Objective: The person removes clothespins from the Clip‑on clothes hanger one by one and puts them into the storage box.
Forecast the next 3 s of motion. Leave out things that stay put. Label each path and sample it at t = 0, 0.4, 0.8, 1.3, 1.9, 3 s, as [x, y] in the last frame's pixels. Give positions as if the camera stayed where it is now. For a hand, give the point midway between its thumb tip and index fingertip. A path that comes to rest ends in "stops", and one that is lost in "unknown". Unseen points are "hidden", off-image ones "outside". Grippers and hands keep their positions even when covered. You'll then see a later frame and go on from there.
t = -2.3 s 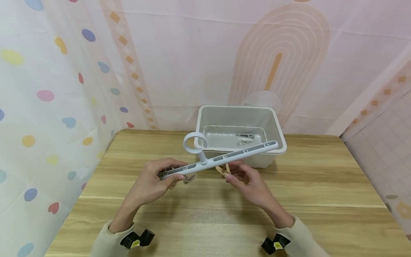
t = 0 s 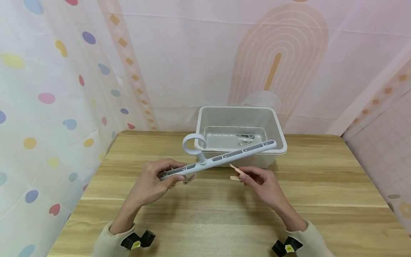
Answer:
cream clothespin: [238, 173] [243, 173] [250, 167] [260, 151] [268, 131] [267, 114]
right hand: [229, 172] [234, 173] [240, 167] [250, 153] [257, 133] [257, 117]

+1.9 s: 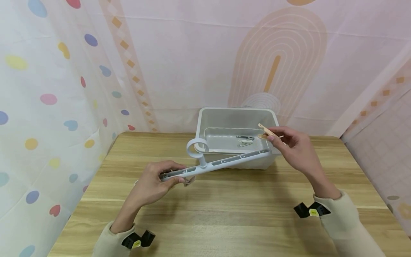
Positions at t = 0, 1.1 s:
cream clothespin: [268, 133] [267, 116]
right hand: [257, 135] [257, 119]

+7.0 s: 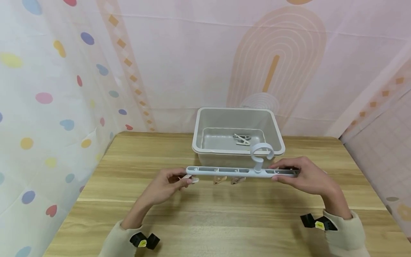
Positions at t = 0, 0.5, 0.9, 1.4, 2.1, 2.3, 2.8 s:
white clothespin: [189, 179] [189, 176] [187, 173] [184, 168] [187, 146] [190, 139] [197, 126]
left hand: [183, 180] [183, 176] [183, 174] [184, 170] [183, 148] [186, 141] [191, 130]

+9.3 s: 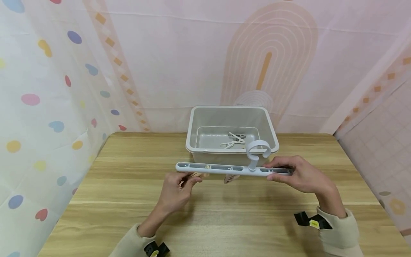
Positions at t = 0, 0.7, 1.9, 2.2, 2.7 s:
light orange clothespin: [198, 176] [199, 174] [187, 149] [189, 140] [195, 126]
left hand: [193, 176] [192, 175] [181, 152] [183, 143] [188, 130]

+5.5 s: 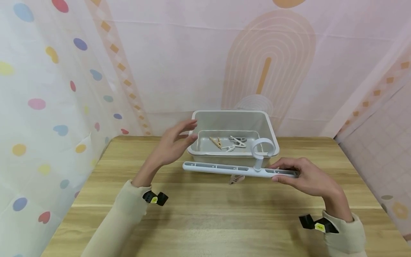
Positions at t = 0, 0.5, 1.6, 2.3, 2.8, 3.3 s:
left hand: [188, 128] [182, 136] [187, 162] [209, 175] [223, 178] [227, 180]

